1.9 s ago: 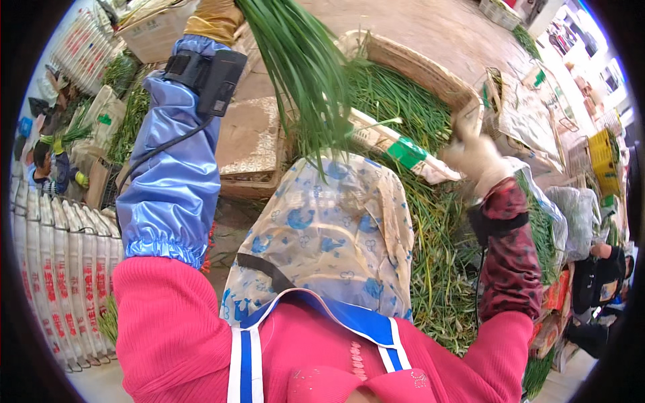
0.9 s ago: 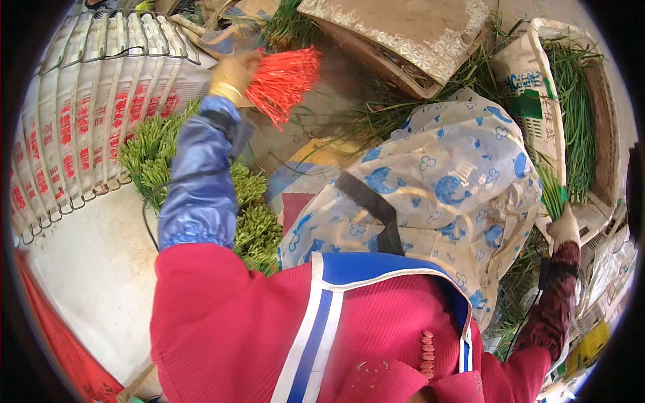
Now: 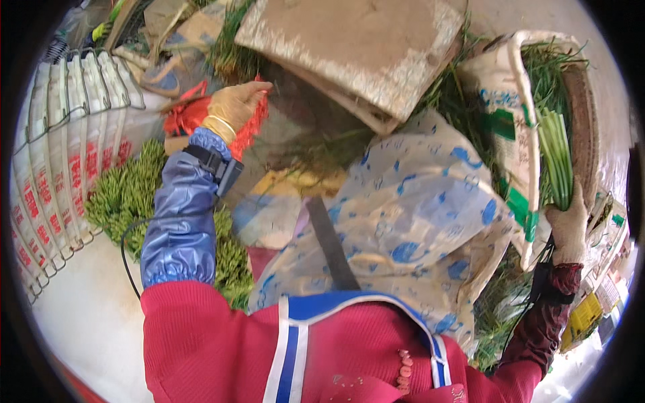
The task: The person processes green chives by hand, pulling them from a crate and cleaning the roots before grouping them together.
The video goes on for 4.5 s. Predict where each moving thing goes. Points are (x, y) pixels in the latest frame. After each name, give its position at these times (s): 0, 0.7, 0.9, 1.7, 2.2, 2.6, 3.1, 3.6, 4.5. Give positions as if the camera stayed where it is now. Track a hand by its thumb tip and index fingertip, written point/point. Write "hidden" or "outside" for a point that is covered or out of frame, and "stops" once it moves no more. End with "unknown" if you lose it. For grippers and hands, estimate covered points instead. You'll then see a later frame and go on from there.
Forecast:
trimmed bunch of green chives: (560, 181) (435, 52) (365, 10) (431, 68) stops
red plastic tie string: (258, 101) (331, 18) (341, 29) hidden hidden hidden hidden hidden hidden
leafy bunch of long green chives: hidden hidden hidden hidden (515, 167) (516, 169) (513, 169) (544, 169) (537, 158)
left hand: (264, 89)/(267, 79) outside (280, 18)/(276, 2) (389, 28)/(395, 8) (513, 79)/(524, 69) (482, 68)/(491, 58) (471, 78)/(480, 72) (561, 194)/(543, 196) (557, 179)/(542, 180)
right hand: (555, 203)/(574, 172) (470, 69)/(468, 42) (395, 15)/(400, 7) (556, 174)/(564, 153) (520, 223)/(530, 208) (510, 216)/(518, 214) (505, 214)/(511, 210) (549, 208)/(542, 200) (548, 203)/(557, 184)

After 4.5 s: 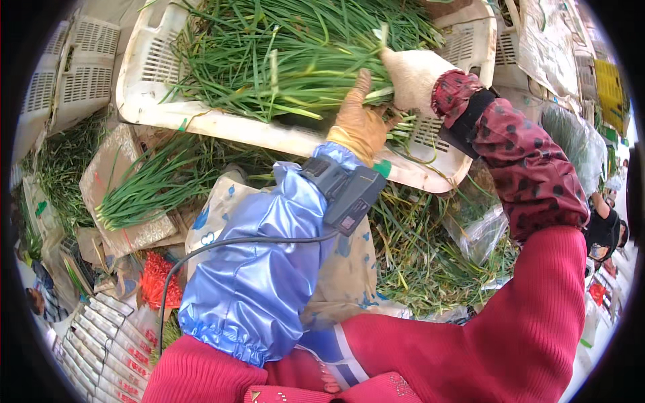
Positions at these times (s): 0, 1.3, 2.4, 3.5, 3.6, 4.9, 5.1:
leafy bunch of long green chives: (322, 79) (313, 51) (294, 48) (314, 69) (310, 61) (370, 35) (376, 43)
left hand: (362, 67)/(375, 75) (376, 94)/(390, 128) (383, 92)/(386, 93) (392, 89)/(400, 89) (384, 93)/(391, 96) (310, 101)/(334, 55) unknown
right hand: (405, 93)/(393, 57) (395, 61)/(392, 38) (381, 40)/(393, 25) (405, 77)/(397, 45) (390, 63)/(379, 32) (394, 92)/(394, 91) (418, 95)/(415, 86)

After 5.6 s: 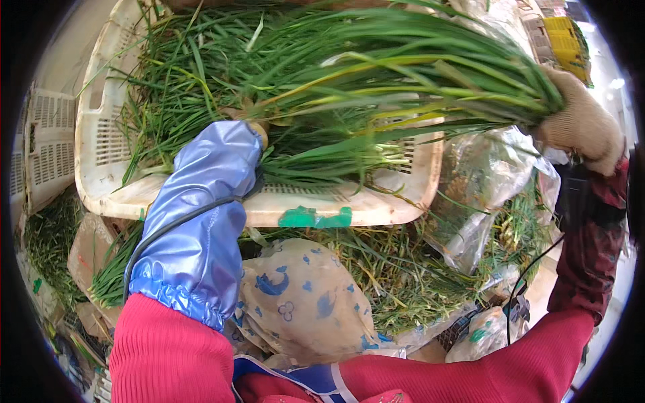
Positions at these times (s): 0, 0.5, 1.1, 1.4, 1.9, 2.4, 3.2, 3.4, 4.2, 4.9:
leafy bunch of long green chives: (443, 76) hidden hidden outside (265, 331) (242, 338) outside (464, 397) outside (313, 363)
right hand: (537, 133)/(514, 82) (567, 177)/(586, 139) (484, 352)/(549, 276) (401, 353)/(456, 333) (410, 371)/(419, 341) outside unknown

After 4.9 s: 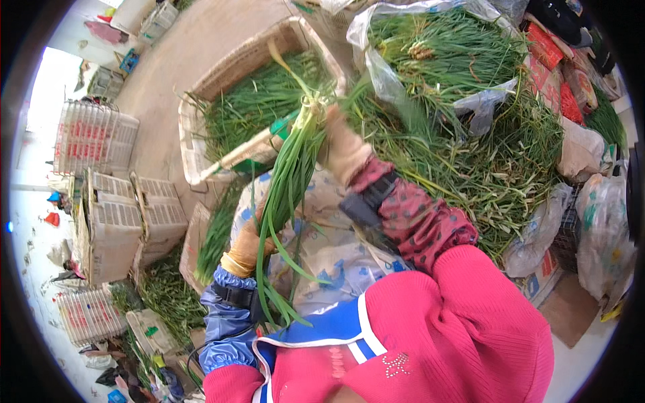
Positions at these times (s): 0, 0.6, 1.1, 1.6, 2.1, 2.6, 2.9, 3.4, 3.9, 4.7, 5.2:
leafy bunch of long green chives: (287, 181) (288, 243) (305, 217) (308, 216) (313, 220) (307, 217) (303, 219) (311, 221) (308, 222) (305, 229) (303, 225)
left hand: (284, 229)/(277, 191) (277, 301)/(283, 282) (276, 267)/(290, 246) (302, 235)/(285, 197) (295, 225)/(302, 214) (292, 226)/(299, 213) (302, 229)/(301, 216) (302, 234)/(309, 222) (306, 230)/(308, 220) (283, 221)/(302, 220) (304, 231)/(307, 220)
right hand: (326, 105)/(306, 110) (393, 78)/(393, 86) (334, 180)/(316, 156) (327, 180)/(318, 168) (361, 159)/(360, 156) (339, 152)/(333, 128) (318, 201)/(309, 186) (392, 97)/(388, 102) (324, 195)/(317, 176) (323, 201)/(316, 191) (320, 210)/(314, 207)

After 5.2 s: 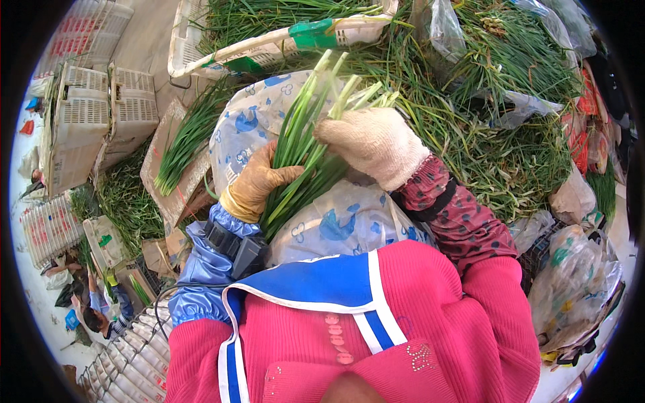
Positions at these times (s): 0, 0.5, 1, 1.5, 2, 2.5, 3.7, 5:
leafy bunch of long green chives: (304, 151) (304, 150) (317, 150) (325, 154) (318, 144) (307, 145) (299, 139) (304, 139)
left hand: (303, 160)/(307, 145) (293, 149)/(285, 131) (315, 171)/(311, 142) (305, 152)/(319, 160) (290, 143)/(308, 149) (296, 147)/(293, 135) (293, 146)/(280, 125) (304, 162)/(295, 140)
right hand: (335, 140)/(327, 134) (378, 114)/(363, 108) (323, 108)/(323, 95) (341, 97)/(341, 95) (454, 48)/(441, 51) (372, 100)/(377, 93) (358, 98)/(358, 88) (347, 54)/(346, 47)

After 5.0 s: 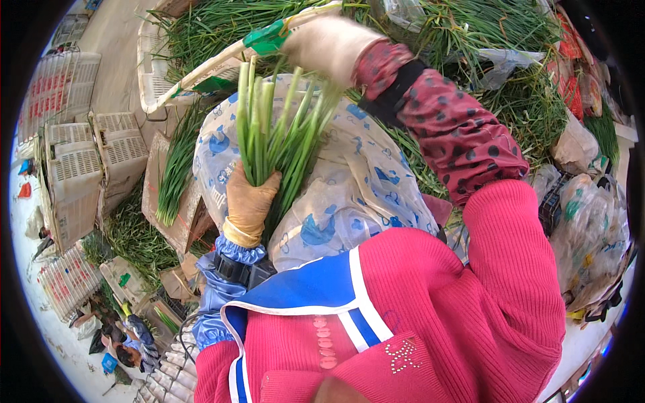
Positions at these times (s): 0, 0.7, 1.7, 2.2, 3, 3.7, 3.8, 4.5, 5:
left hand: (282, 172)/(269, 152) (276, 172)/(260, 142) (261, 162)/(256, 140) (275, 172)/(259, 141) (278, 181)/(263, 147) (277, 189)/(271, 151) (276, 189)/(270, 151) (274, 185)/(270, 146) (269, 183)/(269, 147)
right hand: (298, 54)/(295, 47) (294, 85)/(296, 65) (343, 109)/(340, 97) (314, 98)/(316, 82) (309, 97)/(303, 65) (325, 139)/(303, 128) (325, 136)/(306, 127) (312, 100)/(301, 74) (374, 44)/(375, 41)

